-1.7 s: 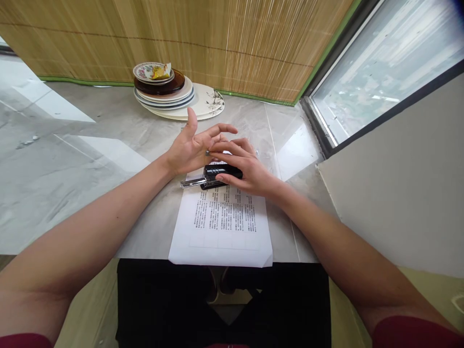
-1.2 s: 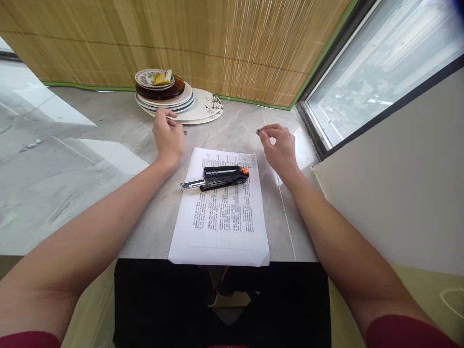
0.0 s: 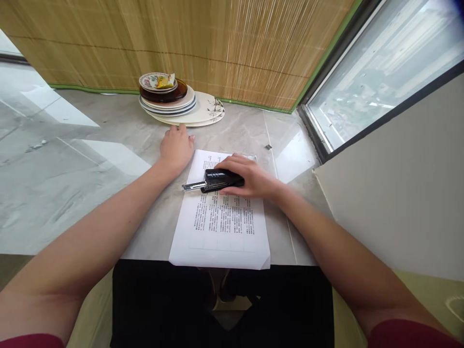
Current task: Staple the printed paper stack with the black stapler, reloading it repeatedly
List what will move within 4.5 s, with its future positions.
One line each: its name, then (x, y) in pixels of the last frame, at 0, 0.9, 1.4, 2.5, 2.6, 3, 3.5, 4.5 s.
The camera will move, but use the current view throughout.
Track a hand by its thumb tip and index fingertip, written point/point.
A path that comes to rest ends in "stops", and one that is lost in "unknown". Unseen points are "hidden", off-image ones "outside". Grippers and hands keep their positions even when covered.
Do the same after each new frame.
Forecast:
black stapler: (223, 180) (239, 152) (237, 155) (268, 139) (271, 140) (268, 153) (263, 159) (251, 162)
left hand: (194, 139)/(187, 137) (224, 149)/(219, 136) (225, 159)/(225, 150) (231, 177)/(240, 164) (228, 179)/(236, 167) (226, 171)/(241, 166) (224, 181)/(243, 174) (228, 188)/(245, 181)
right hand: (220, 192)/(213, 175) (237, 156)/(236, 145) (236, 159)/(233, 149) (258, 140)/(266, 135) (261, 143)/(268, 137) (259, 162)/(258, 150) (253, 167)/(253, 157) (242, 165)/(238, 163)

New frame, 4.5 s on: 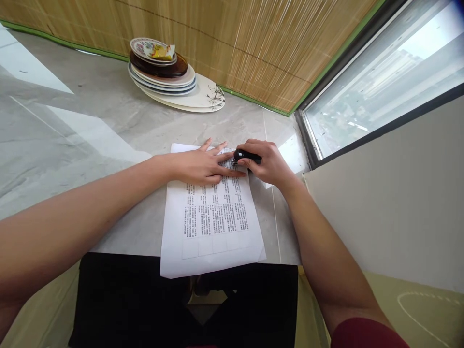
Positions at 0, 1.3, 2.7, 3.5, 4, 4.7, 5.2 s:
black stapler: (248, 159) (241, 163) (243, 185) (243, 185) (243, 185) (232, 158) (226, 163)
printed paper stack: (211, 206) (213, 207) (236, 204) (205, 209) (233, 204) (227, 211) (227, 211)
left hand: (221, 183)/(239, 177) (221, 181)/(237, 179) (188, 98)/(193, 114) (170, 85)/(178, 104) (217, 159)/(224, 155) (216, 160)/(217, 162) (218, 154)/(224, 155)
right hand: (239, 160)/(235, 158) (237, 164)/(233, 164) (242, 151)/(249, 143) (211, 156)/(199, 151) (235, 147)/(233, 151) (233, 162)/(222, 141) (222, 164)/(213, 145)

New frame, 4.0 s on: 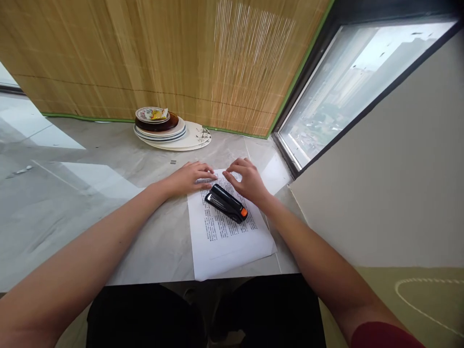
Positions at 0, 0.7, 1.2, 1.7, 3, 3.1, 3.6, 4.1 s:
black stapler: (227, 203) (224, 183) (219, 189) stops
left hand: (211, 186)/(218, 182) (211, 187)/(212, 189) (212, 182)/(217, 181) (213, 187)/(216, 185) (203, 180)/(213, 182) stops
right hand: (224, 174)/(223, 178) (223, 187)/(212, 172) (215, 190)/(205, 176) (238, 165)/(243, 181) (248, 180)/(265, 178) (247, 180)/(265, 180) (239, 181)/(258, 176) (237, 185)/(256, 177)

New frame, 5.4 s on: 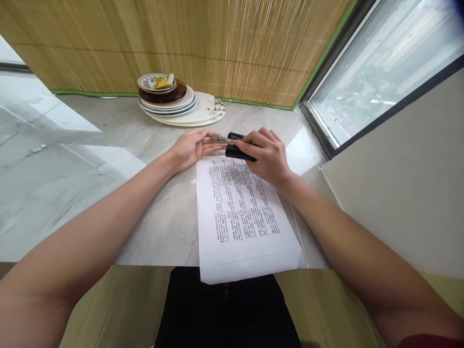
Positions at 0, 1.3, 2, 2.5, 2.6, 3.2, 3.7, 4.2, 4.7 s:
black stapler: (241, 147) (238, 178) (242, 179) (242, 179) (242, 179) (242, 179) (242, 179) (244, 180) (243, 156)
small strip of staples: (215, 138) (215, 145) (221, 150) (221, 149) (221, 148) hidden hidden (278, 145) (278, 145)
left hand: (210, 129)/(219, 136) (222, 142)/(217, 135) (228, 149)/(218, 140) (227, 148)/(218, 142) (226, 146)/(218, 142) (194, 127)/(194, 127) (192, 145)/(198, 142) (193, 141)/(197, 140) (216, 125)/(213, 124)
right hand: (243, 150)/(231, 147) (231, 171)/(229, 172) (233, 161)/(219, 163) (232, 160)/(218, 160) (232, 158)/(218, 158) (257, 131)/(255, 133) (273, 145)/(270, 143) (237, 180)/(236, 171) (238, 159)/(233, 146)

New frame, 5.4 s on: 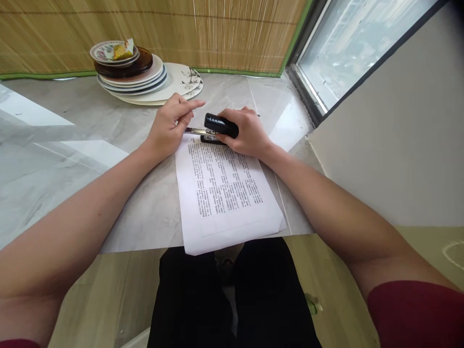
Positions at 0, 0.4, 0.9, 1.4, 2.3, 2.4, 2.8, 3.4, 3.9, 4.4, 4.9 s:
black stapler: (220, 129) (220, 129) (220, 130) (223, 128) (238, 125) (240, 126) (221, 135) (257, 116) (251, 125) (249, 125) (240, 127)
printed paper stack: (224, 191) (224, 191) (224, 191) (224, 191) (224, 191) (224, 191) (224, 191) (212, 189) (207, 181) (202, 184) (201, 185)
left hand: (199, 112)/(206, 104) (208, 131)/(207, 127) (209, 136)/(205, 131) (208, 135)/(206, 128) (205, 132)/(203, 131) (206, 134)/(201, 131) (210, 148)/(201, 121) (208, 146)/(217, 141) (210, 152)/(225, 137) (212, 162)/(225, 150) (213, 167)/(230, 151)
right hand: (215, 137)/(213, 121) (215, 139)/(212, 122) (215, 138)/(214, 122) (216, 137)/(214, 120) (230, 133)/(230, 120) (230, 134)/(231, 120) (213, 144)/(210, 130) (247, 121)/(248, 107) (241, 133)/(238, 118) (239, 132)/(236, 119) (229, 132)/(219, 118)

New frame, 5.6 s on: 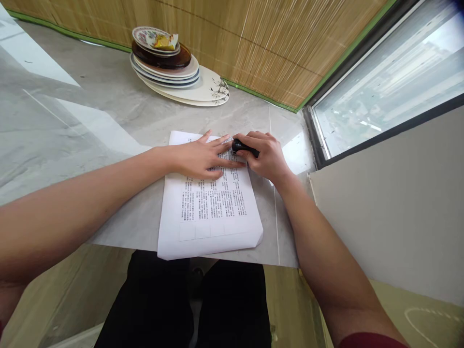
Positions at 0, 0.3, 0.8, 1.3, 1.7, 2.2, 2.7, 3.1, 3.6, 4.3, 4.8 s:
black stapler: (246, 151) (242, 151) (258, 147) (206, 163) (247, 191) (224, 185) (224, 185) (224, 185) (224, 185) (226, 176) (249, 136)
printed paper stack: (208, 195) (209, 195) (208, 195) (213, 195) (245, 203) (239, 200) (183, 194) (221, 197) (225, 196) (235, 202) (247, 198)
left hand: (223, 180)/(239, 167) (222, 179)/(240, 168) (222, 179)/(239, 169) (185, 75)/(186, 113) (188, 79)/(190, 113) (190, 85)/(190, 112) (165, 74)/(169, 97) (173, 77)/(177, 104) (213, 137)/(220, 130) (218, 150)/(223, 148) (222, 167)/(225, 146)
right hand: (241, 151)/(230, 142) (241, 152)/(229, 148) (257, 150)/(249, 139) (200, 170)/(200, 156) (247, 181)/(250, 171) (241, 147)/(242, 139) (185, 132)/(185, 127) (234, 146)/(233, 137) (239, 142)/(234, 134) (228, 183)/(219, 166) (252, 134)/(251, 119)

